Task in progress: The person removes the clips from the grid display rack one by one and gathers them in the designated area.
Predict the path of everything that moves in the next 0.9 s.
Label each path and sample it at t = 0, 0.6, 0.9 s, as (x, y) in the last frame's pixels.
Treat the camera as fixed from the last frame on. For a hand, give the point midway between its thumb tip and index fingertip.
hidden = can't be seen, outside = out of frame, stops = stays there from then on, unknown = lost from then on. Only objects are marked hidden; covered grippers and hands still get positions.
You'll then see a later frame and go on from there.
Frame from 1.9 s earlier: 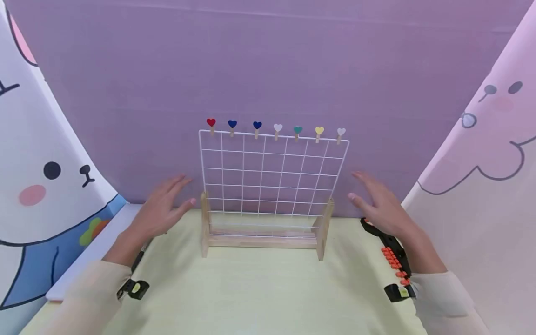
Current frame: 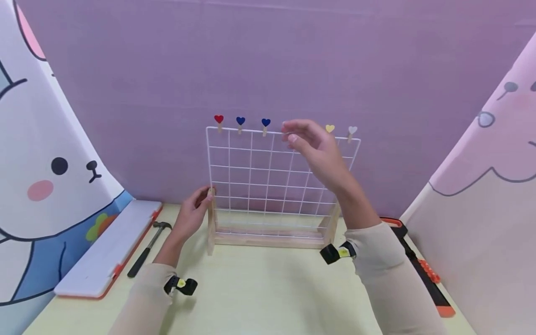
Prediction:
right hand: (285, 132) (261, 116) (250, 108)

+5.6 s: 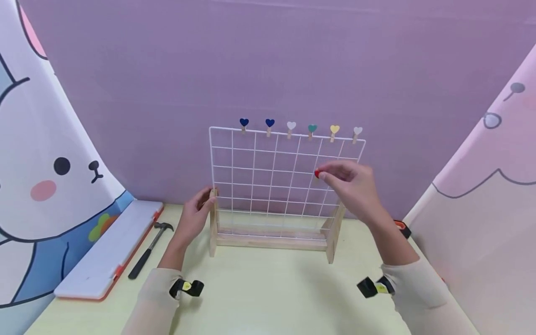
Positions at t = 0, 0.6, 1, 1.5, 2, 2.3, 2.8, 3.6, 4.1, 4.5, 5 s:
red heart clip: (317, 175) (349, 214) (354, 231) (350, 247) (347, 254) stops
right hand: (318, 174) (349, 215) (352, 232) (350, 245) (346, 253) (344, 254) (343, 254) (344, 253) (351, 243) (358, 220) (357, 195)

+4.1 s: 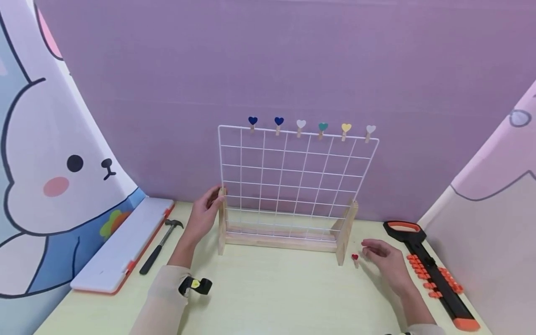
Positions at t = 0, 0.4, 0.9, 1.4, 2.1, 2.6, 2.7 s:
right hand: (362, 245) (369, 222) (369, 196) (355, 169) (322, 131) (300, 116) (294, 113)

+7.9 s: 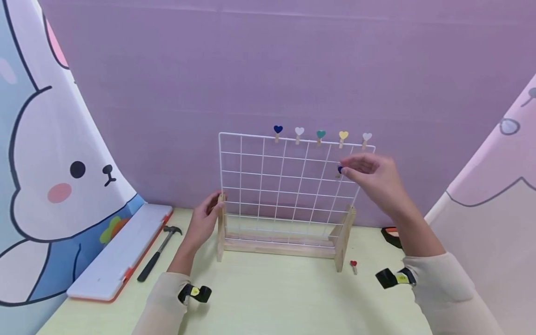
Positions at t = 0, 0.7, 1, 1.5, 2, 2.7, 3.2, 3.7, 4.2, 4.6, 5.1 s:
dark blue heart clip: (339, 170) (357, 207) (361, 226) (365, 246) (366, 260) (363, 261) stops
right hand: (340, 167) (358, 205) (361, 224) (365, 243) (365, 259) (361, 261) (360, 261) (363, 257) (375, 233) (377, 210) (379, 185)

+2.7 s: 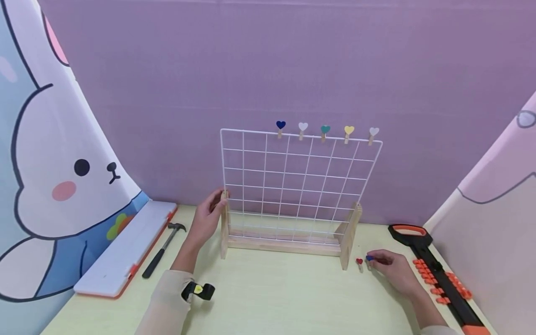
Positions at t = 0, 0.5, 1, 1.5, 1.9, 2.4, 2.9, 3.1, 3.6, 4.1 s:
right hand: (367, 259) (366, 259) (369, 256) (382, 231) (384, 208) (386, 182) (373, 155) (365, 149) (344, 130) (325, 113)

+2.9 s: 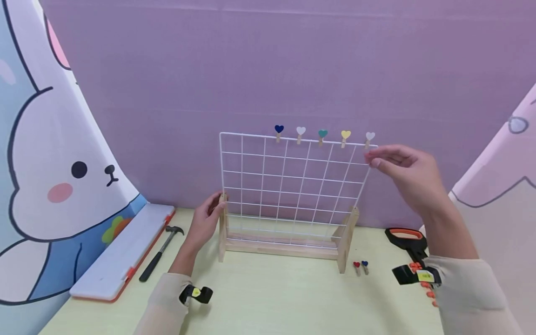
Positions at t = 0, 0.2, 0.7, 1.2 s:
right hand: (369, 159) (361, 152) (341, 134) (323, 118)

